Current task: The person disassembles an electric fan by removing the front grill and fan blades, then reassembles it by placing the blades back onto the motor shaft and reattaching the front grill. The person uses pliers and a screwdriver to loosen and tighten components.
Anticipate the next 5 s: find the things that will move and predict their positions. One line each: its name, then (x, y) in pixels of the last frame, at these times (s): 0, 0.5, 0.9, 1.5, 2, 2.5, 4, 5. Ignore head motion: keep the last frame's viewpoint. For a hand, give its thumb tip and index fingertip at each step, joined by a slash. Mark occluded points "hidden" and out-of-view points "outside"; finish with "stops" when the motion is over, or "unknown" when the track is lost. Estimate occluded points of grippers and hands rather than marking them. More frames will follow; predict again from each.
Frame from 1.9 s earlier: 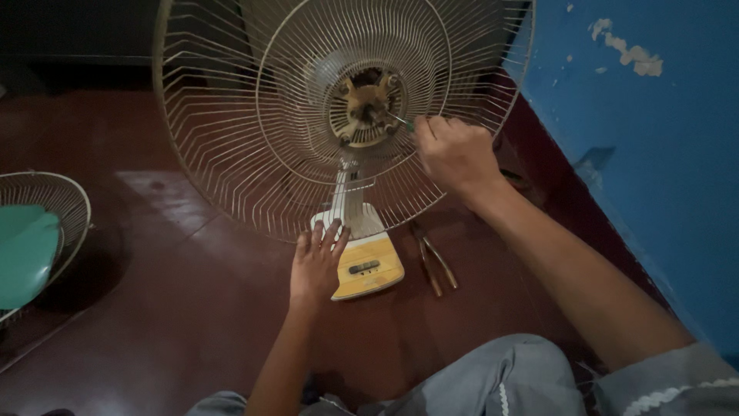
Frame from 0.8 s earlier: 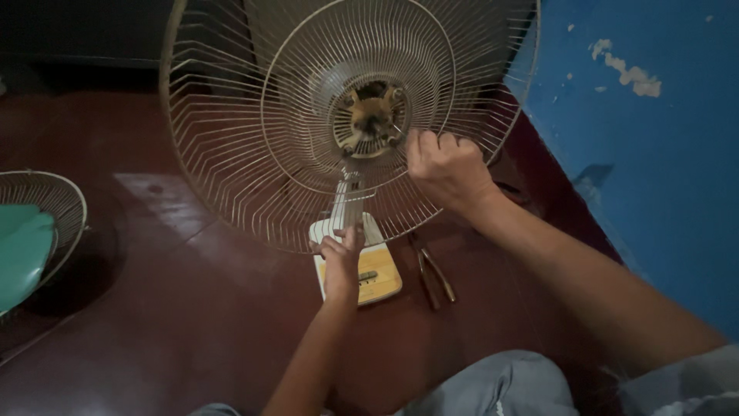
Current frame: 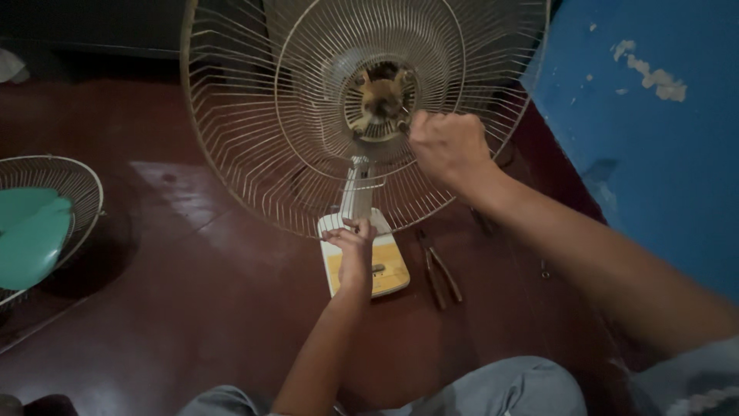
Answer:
table fan with wire rear guard and yellow-white base: (380, 103) (384, 113) (385, 110) (385, 117) (386, 115) (386, 113) (342, 174) (368, 158)
green-handled screwdriver: (410, 117) (424, 117) (411, 129) (416, 153) (389, 140) (387, 134) (483, 249) (483, 249)
brown-handled pliers: (438, 272) (438, 272) (438, 272) (438, 272) (438, 272) (438, 272) (410, 277) (443, 277)
left hand: (329, 242)/(347, 220) (335, 251)/(343, 225) (376, 270)/(349, 226) (372, 268)/(344, 225) (338, 260)/(346, 226) (370, 266)/(346, 223) (324, 265)/(325, 237) (360, 253)/(352, 223)
right hand: (428, 131)/(432, 135) (452, 125)/(460, 124) (435, 129)/(440, 136) (410, 159)/(430, 164) (386, 146)/(406, 147) (385, 137)/(406, 156) (405, 301)/(418, 287) (443, 288)/(434, 282)

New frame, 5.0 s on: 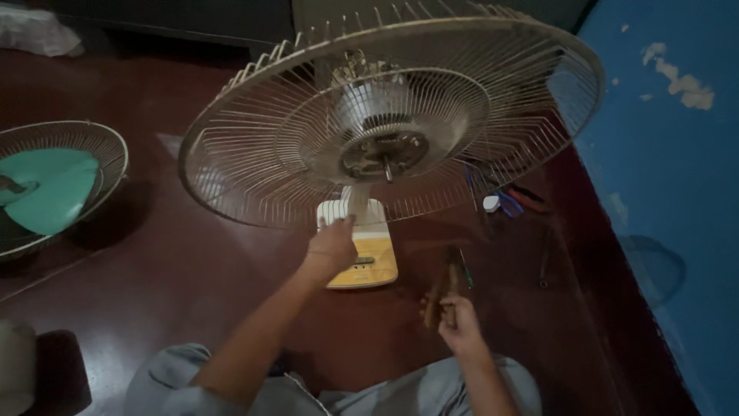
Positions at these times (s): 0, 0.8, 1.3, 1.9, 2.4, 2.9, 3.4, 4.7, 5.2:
table fan with wire rear guard and yellow-white base: (383, 154) (389, 147) (399, 121) (410, 94) (405, 76) (408, 64) (388, 72) (369, 56) (371, 54)
brown-handled pliers: (446, 289) (448, 296) (394, 262) (411, 249) (426, 248) (418, 256) (425, 290) (309, 172) (322, 158)
left hand: (357, 250)/(356, 217) (465, 15)/(425, 1) unknown
right hand: (443, 300)/(436, 292) (446, 297)/(446, 299) (395, 248)/(390, 249) (399, 230)/(396, 230) (407, 231)/(409, 229) (400, 251)/(407, 243) (417, 311)/(418, 296) (380, 181)/(377, 169) (385, 163)/(383, 158)

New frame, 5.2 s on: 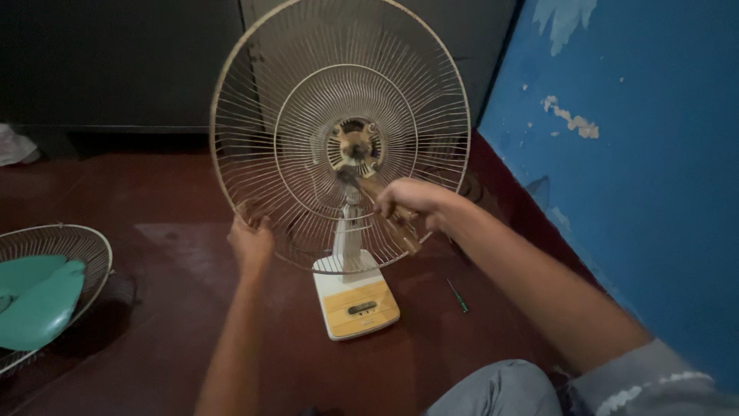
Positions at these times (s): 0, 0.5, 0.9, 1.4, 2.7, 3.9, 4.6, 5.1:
brown-handled pliers: (381, 203) (384, 199) (380, 219) (380, 216) (380, 233) (384, 192) (387, 179) (380, 174)
left hand: (264, 220)/(253, 201) (268, 218)/(257, 201) (267, 220)/(255, 203) (266, 222)/(254, 204) (345, 237)/(355, 235) (365, 186)/(385, 176) (374, 181)/(392, 164) (369, 174)/(383, 162)
right hand: (386, 213)/(379, 212) (373, 211)/(373, 216) (387, 228)/(369, 215) (391, 222)/(375, 209) (388, 235)/(371, 223) (386, 182)/(386, 195) (421, 244)/(402, 170) (406, 204)/(390, 162)

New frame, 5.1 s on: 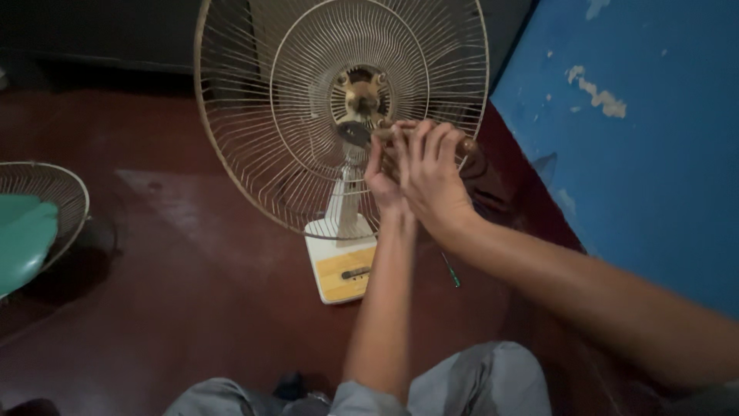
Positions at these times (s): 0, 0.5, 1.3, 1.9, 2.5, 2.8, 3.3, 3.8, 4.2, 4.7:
brown-handled pliers: (390, 140) (391, 144) (400, 133) (373, 127) (365, 160) (409, 189) (455, 233) (445, 250) stops
left hand: (377, 139)/(394, 127) (397, 141)/(402, 129) (411, 124)/(419, 124) (400, 113)/(412, 120) (377, 156)/(373, 164) (392, 157)/(374, 168) (338, 128)/(342, 118) (336, 121)/(335, 117) (333, 122)/(335, 117) (367, 117)/(357, 115)
right hand: (416, 175)/(402, 127) (419, 185)/(415, 132) (425, 180)/(436, 142) (396, 175)/(413, 171) (380, 204)/(374, 203) (412, 228)/(410, 183) (449, 257)/(455, 233) (443, 264)/(452, 254) (437, 269)/(448, 244) (435, 272)/(447, 259)

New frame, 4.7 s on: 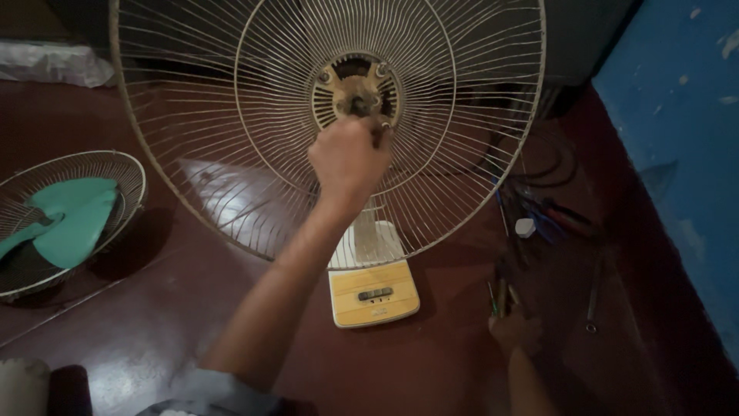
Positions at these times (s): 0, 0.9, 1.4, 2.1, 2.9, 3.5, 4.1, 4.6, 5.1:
table fan with wire rear guard and yellow-white base: (356, 99) (356, 99) (356, 99) (356, 99) (356, 99) (356, 99) (359, 107) (333, 271) (333, 271)
brown-handled pliers: (506, 296) (503, 296) (503, 288) (499, 287) (500, 290) (512, 277) (493, 309) stops
left hand: (389, 130)/(376, 127) (383, 120)/(379, 71) (382, 112)/(383, 83) (320, 104)/(327, 57) (336, 132)/(330, 88) (251, 175)/(218, 154) (236, 185)/(209, 154) (219, 281)/(210, 264) (88, 351)/(67, 342)
right hand: (491, 319)/(513, 303) (492, 313)/(513, 298) (491, 314)/(512, 305) (489, 309)/(509, 307) (489, 314)/(511, 300) (487, 277)/(507, 272) (441, 240)/(435, 244) (425, 304)/(422, 306) (226, 346)/(230, 341)

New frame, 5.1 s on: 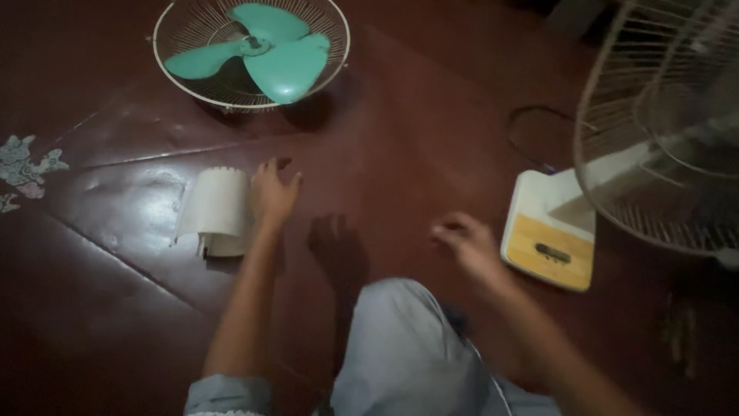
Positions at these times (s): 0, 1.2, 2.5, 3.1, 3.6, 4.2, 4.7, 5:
green three-blade fan propeller: (254, 46) (291, 112) (371, 18) outside outside outside outside outside
round wire front grill: (252, 49) (284, 111) (266, 128) (348, 109) stops
left hand: (302, 175)/(287, 159) (331, 202)/(319, 173) (319, 234)/(306, 209) (370, 185)/(328, 144) (440, 103)/(442, 38) (654, 104)/(661, 70) (704, 166)/(709, 136) (643, 78)/(627, 34)
right hand: (437, 232)/(435, 229) (301, 214)/(318, 198) (527, 3)/(527, 30) outside outside outside outside outside

